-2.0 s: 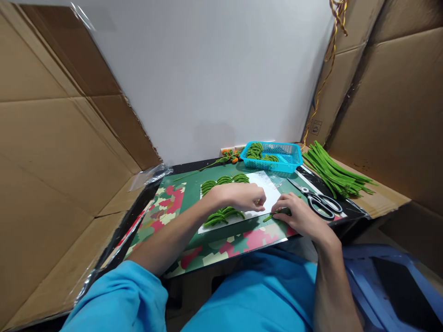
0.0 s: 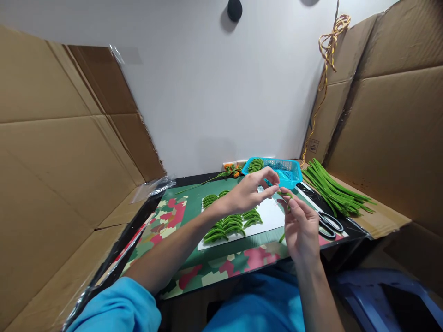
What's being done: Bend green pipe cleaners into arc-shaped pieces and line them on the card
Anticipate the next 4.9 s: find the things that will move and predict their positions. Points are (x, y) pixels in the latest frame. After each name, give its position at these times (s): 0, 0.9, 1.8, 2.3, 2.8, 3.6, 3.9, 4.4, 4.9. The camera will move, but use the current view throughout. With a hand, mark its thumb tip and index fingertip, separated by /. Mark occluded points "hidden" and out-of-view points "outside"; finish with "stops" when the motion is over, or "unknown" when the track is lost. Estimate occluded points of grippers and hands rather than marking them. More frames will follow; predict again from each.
short green pipe cleaner piece: (289, 195) (300, 203) (300, 200) (299, 203) (291, 196) (290, 192) (279, 195) (273, 206) (273, 202)
left hand: (283, 189)/(280, 186) (299, 199)/(293, 207) (300, 204)/(293, 209) (298, 208)/(291, 216) (298, 200)/(283, 205) (296, 194)/(282, 199) (287, 197)/(271, 200) (281, 205)/(266, 208) (280, 202)/(267, 205)
right hand: (288, 200)/(285, 197) (299, 205)/(303, 207) (299, 204)/(304, 203) (300, 207)/(305, 206) (301, 194)/(296, 194) (301, 191)/(295, 193) (288, 198)/(288, 191) (280, 211)/(277, 213) (284, 209)/(275, 213)

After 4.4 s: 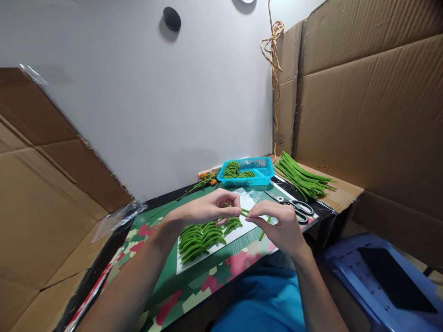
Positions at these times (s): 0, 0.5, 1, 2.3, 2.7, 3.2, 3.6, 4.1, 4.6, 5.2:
short green pipe cleaner piece: (245, 212) (246, 208) (246, 207) (251, 197) (253, 199) (255, 200) (255, 202) (257, 199) (257, 198) (252, 203)
left hand: (247, 212)/(237, 217) (247, 208)/(239, 213) (251, 202)/(241, 208) (257, 198)/(249, 201) (256, 198)/(250, 201) (256, 200)/(255, 202) (257, 201)/(257, 206) (258, 203)/(254, 205) (257, 198)/(253, 203) (253, 198)/(246, 207)
right hand: (249, 217)/(245, 220) (254, 213)/(245, 220) (252, 213)/(248, 216) (257, 205)/(252, 208) (253, 209)/(246, 209) (253, 202)/(253, 204) (255, 203)/(257, 203) (257, 202)/(258, 204) (257, 203)/(258, 204) (259, 207)/(252, 203)

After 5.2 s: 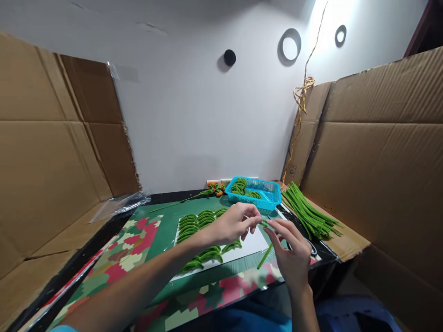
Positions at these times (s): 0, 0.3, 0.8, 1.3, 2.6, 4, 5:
left hand: (268, 219)/(258, 226) (271, 222)/(260, 229) (268, 219)/(263, 226) (273, 220)/(266, 221) stops
right hand: (270, 229)/(266, 223) (270, 230)/(266, 228) (268, 222)/(266, 225) (269, 222)/(267, 223) (271, 219)/(267, 226) (274, 223)/(270, 224) (270, 221)/(268, 230)

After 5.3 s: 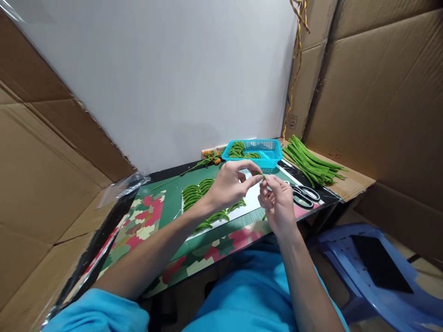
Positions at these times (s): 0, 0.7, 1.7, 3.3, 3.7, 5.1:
right hand: (267, 175)/(265, 186) (268, 179)/(265, 185) (271, 183)/(266, 187) (312, 179)/(318, 171) (311, 176)/(323, 167) (291, 176)/(291, 167)

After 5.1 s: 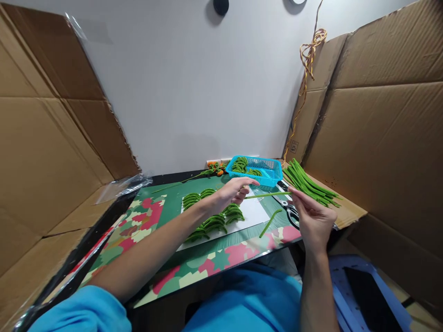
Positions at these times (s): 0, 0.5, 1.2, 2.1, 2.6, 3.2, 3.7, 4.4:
long green pipe cleaner: (271, 195) (290, 186) (262, 174) (266, 172) (321, 178) (315, 177) (307, 169) (310, 173)
left hand: (256, 182)/(259, 187) (267, 192)/(260, 200) (260, 171)/(251, 178) (260, 173)/(258, 183) (273, 191)/(273, 203) (274, 194)/(264, 199) (273, 199)/(265, 203) (271, 198)/(267, 204)
right hand: (293, 196)/(293, 188) (315, 191)/(315, 188) (254, 218)/(247, 216) (251, 211)/(254, 209) (276, 195)/(280, 195) (273, 195)/(277, 195) (277, 193)/(278, 193) (273, 194)/(273, 201)

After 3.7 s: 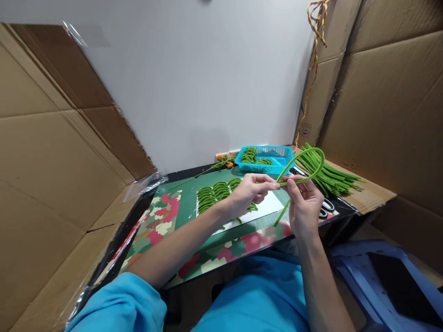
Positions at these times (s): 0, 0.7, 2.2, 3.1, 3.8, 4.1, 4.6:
long green pipe cleaner: (320, 151) (324, 155) (332, 181) (342, 181) (343, 184) (340, 184) (346, 180)
left hand: (284, 186)/(276, 190) (282, 185)/(278, 192) (283, 193)/(276, 197) (294, 200)/(285, 208) (291, 196)/(285, 207) (290, 196)/(284, 207) (291, 193)/(281, 204)
right hand: (288, 180)/(289, 179) (284, 180)/(284, 188) (344, 179)/(334, 178) (351, 183)/(341, 183) (350, 183)/(350, 185) (347, 181)/(348, 186) (353, 177)/(341, 180)

